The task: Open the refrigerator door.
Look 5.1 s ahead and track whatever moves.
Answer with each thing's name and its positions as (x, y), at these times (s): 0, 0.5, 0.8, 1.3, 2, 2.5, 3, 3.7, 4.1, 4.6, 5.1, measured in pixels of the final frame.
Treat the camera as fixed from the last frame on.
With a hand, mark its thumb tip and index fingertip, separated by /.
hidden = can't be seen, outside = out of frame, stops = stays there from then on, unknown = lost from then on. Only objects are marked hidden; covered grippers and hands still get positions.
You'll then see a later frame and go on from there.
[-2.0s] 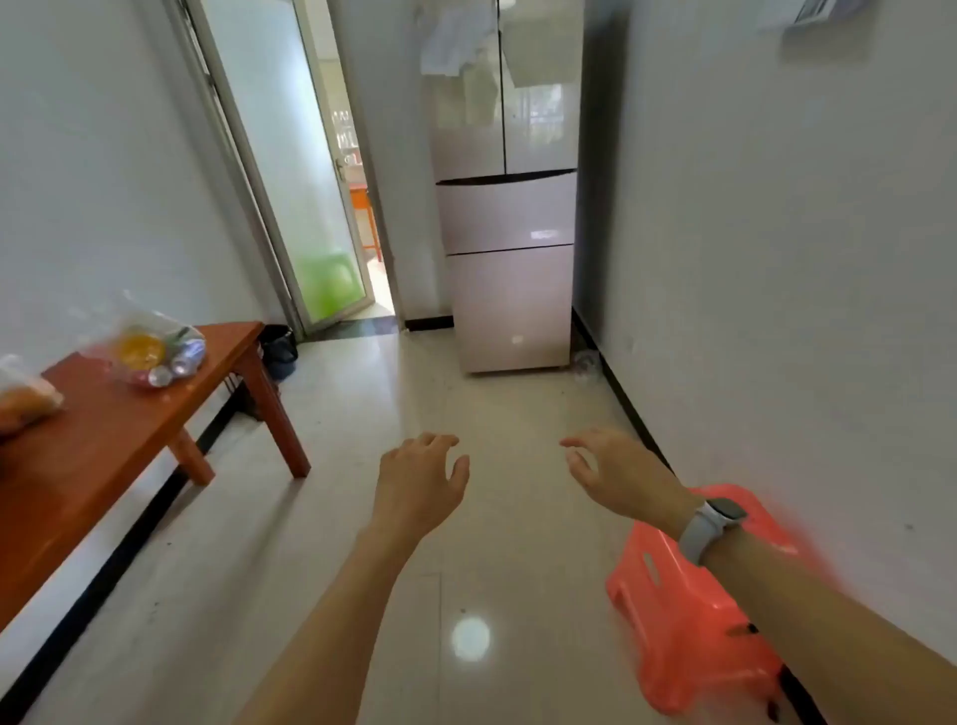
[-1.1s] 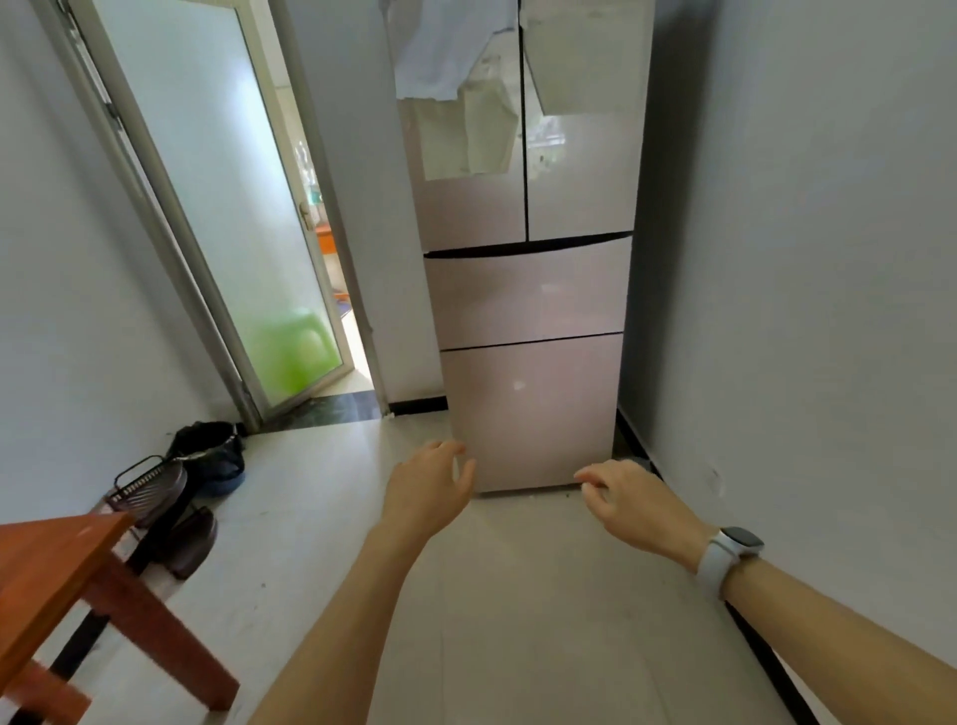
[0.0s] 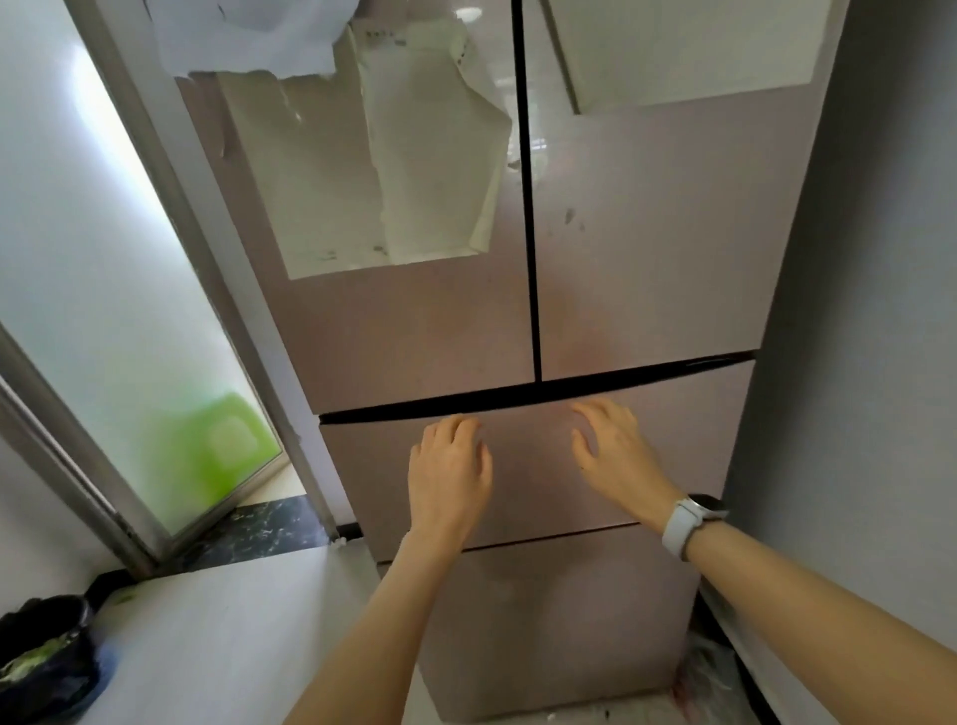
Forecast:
left upper refrigerator door: (381, 202) (381, 202) (381, 202) (381, 202) (387, 217) (372, 228) (322, 258) (111, 234) (106, 213) stops
right upper refrigerator door: (665, 179) (665, 179) (665, 179) (665, 179) (665, 179) (686, 193) (642, 205) (642, 205) (691, 118) (704, 130) (886, 95)
left hand: (479, 449)/(478, 424) (467, 380)/(489, 323) (462, 371)/(492, 322) (502, 387)/(466, 377) (477, 367)/(486, 381) (447, 405)/(456, 415) (351, 470)/(295, 436) (216, 541)/(164, 464) (424, 420)/(421, 372) (573, 363)/(564, 297) (854, 365)/(889, 264)
right hand: (575, 429)/(570, 399) (550, 380)/(563, 305) (552, 377)/(565, 305) (560, 366)/(569, 306) (579, 366)/(563, 308) (565, 403)/(575, 337) (476, 485)/(457, 410) (338, 536)/(300, 474) (543, 387)/(521, 335) (658, 375)/(632, 338) outside

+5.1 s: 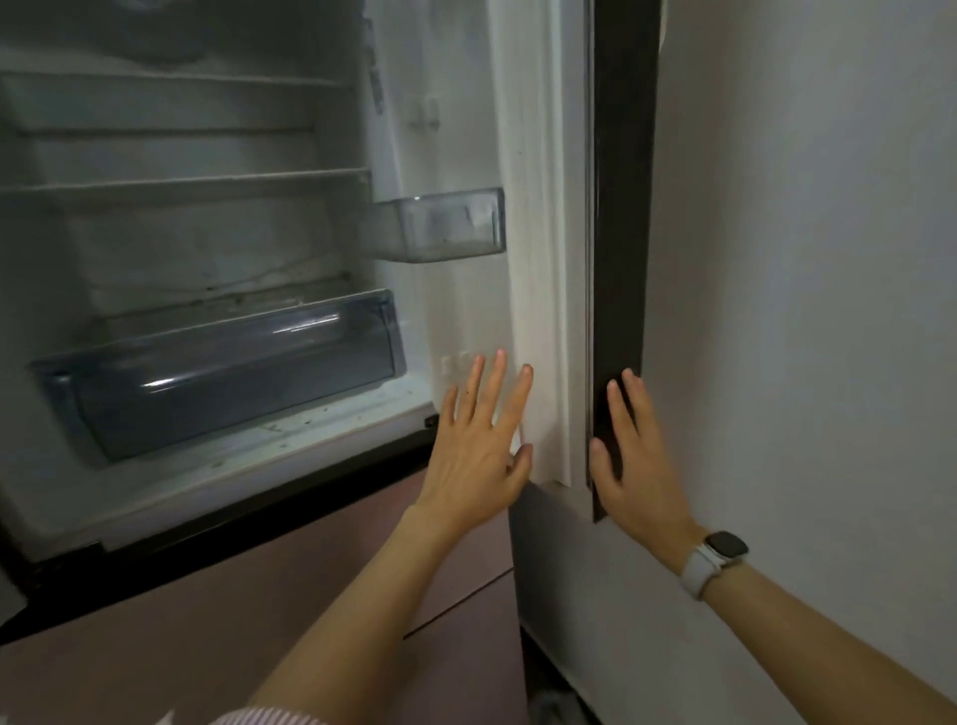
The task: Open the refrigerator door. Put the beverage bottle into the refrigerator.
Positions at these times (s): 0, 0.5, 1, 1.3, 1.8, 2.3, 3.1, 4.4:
right upper refrigerator door: (508, 239) (537, 203) (547, 322) hidden hidden hidden hidden hidden
left hand: (529, 442)/(525, 364) (596, 405)/(614, 333) (321, 656)/(311, 617) outside unknown
right hand: (590, 433)/(610, 373) (650, 389)/(668, 341) (419, 605)/(401, 586) outside unknown

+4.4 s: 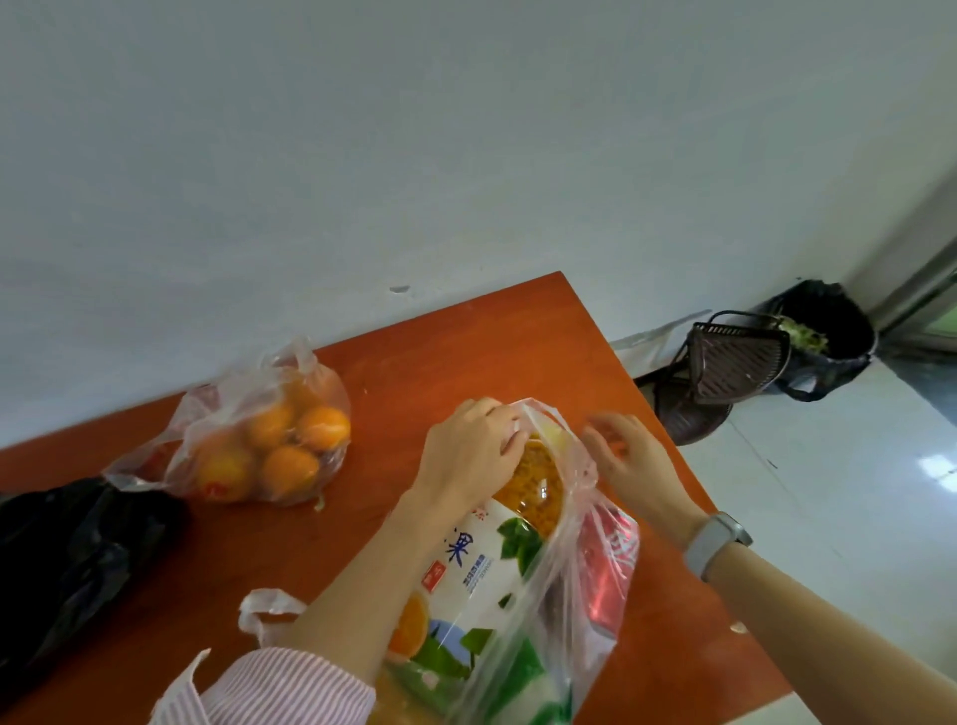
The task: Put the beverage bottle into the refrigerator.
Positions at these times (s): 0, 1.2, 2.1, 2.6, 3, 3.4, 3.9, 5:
large orange juice bottle: (471, 565) (471, 552) (465, 605) (478, 586) (475, 592) (442, 668) hidden hidden
clear plastic bag of drinks: (516, 583) (508, 590) (512, 633) (501, 661) (501, 661) (501, 661) (501, 661) hidden
left hand: (526, 416)/(522, 406) (446, 658)/(414, 584) (389, 675)/(374, 650) (564, 568)/(494, 449) (565, 575)/(488, 450) outside/(407, 554) unknown
right hand: (581, 429)/(577, 424) (478, 548)/(479, 500) (552, 619)/(541, 586) (533, 483)/(550, 464) (551, 483)/(543, 476) (490, 638)/(498, 545) unknown

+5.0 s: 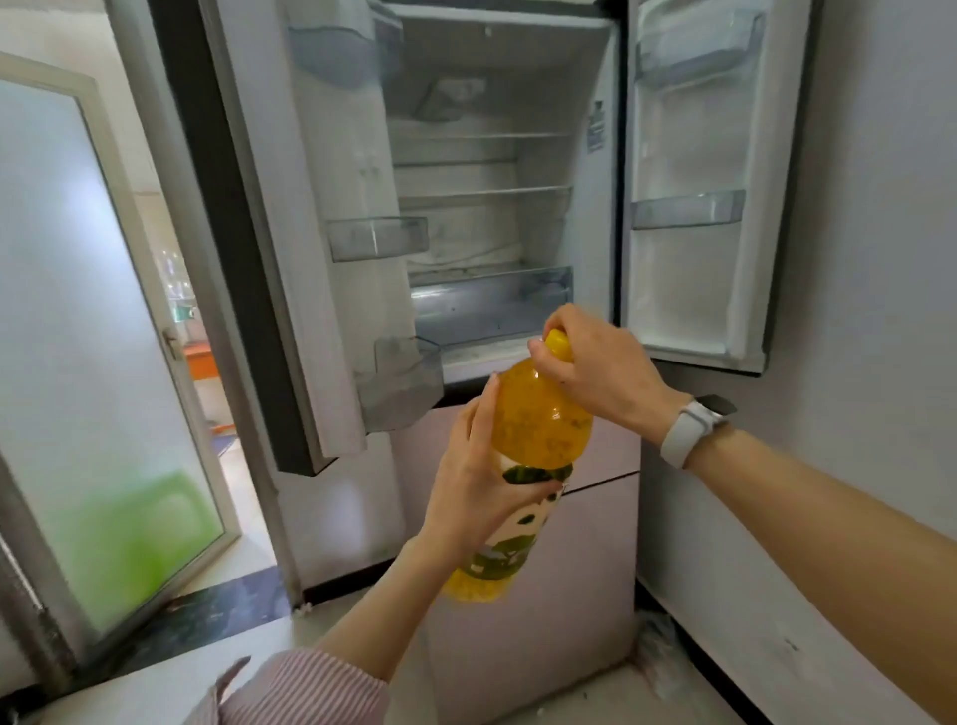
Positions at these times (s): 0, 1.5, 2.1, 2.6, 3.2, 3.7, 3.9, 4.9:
large orange juice bottle: (520, 471) (583, 127) (564, 131) (557, 151) (542, 161) (540, 163) (543, 163) (574, 185)
left hand: (568, 484)/(503, 374) (567, 173)/(561, 105) (564, 161)/(560, 99) (543, 178)/(549, 128) (533, 178)/(531, 147) (536, 181)/(531, 151) (538, 179)/(532, 152) (524, 364)/(511, 363)
right hand: (527, 336)/(544, 334) (582, 110)/(588, 101) (577, 96)/(584, 84) (558, 144)/(569, 130) (547, 172)/(557, 146) (545, 176)/(559, 150) (551, 180)/(562, 150) (559, 357)/(548, 353)

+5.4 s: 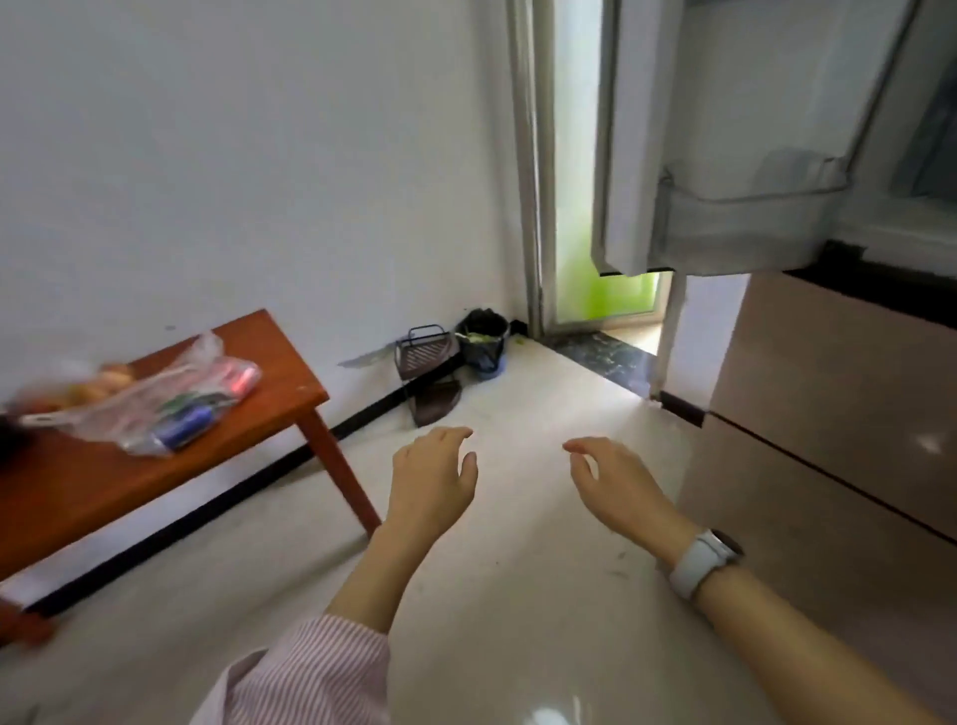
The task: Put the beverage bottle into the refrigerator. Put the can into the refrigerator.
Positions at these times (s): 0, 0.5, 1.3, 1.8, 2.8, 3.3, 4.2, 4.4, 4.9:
blue Pepsi can: (185, 426) (185, 426) (185, 426) (185, 426) (185, 426) (185, 426) (165, 448) (163, 441) (167, 397)
clear plastic bag of drinks: (165, 404) (165, 404) (165, 404) (150, 404) (147, 411) (140, 404) (111, 383) stops
left hand: (472, 447)/(471, 419) (21, 530)/(28, 504) (115, 418)/(80, 386) (119, 438)/(132, 426) (145, 455)/(140, 455) (123, 432)/(105, 425) (141, 425)/(119, 421) (136, 429)/(125, 428) (135, 423)/(121, 415)
right hand: (572, 452)/(559, 440) (164, 492)/(167, 484) (139, 401)/(121, 369) (155, 412)/(152, 409) (169, 402)/(177, 388) (183, 397)/(193, 384) (142, 439)/(138, 432) (139, 435)/(141, 425) (139, 393)/(156, 363)

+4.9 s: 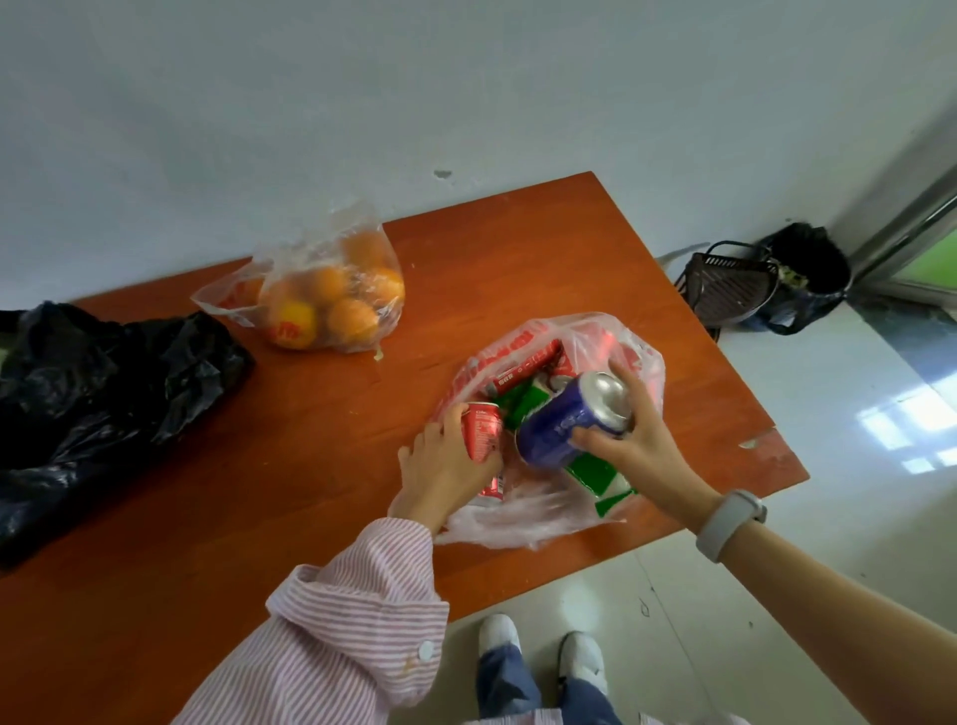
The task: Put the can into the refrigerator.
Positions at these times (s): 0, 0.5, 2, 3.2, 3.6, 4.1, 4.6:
blue Pepsi can: (573, 420) (596, 446) hidden hidden hidden hidden hidden
right hand: (568, 436)/(596, 360) (596, 492)/(614, 413) unknown

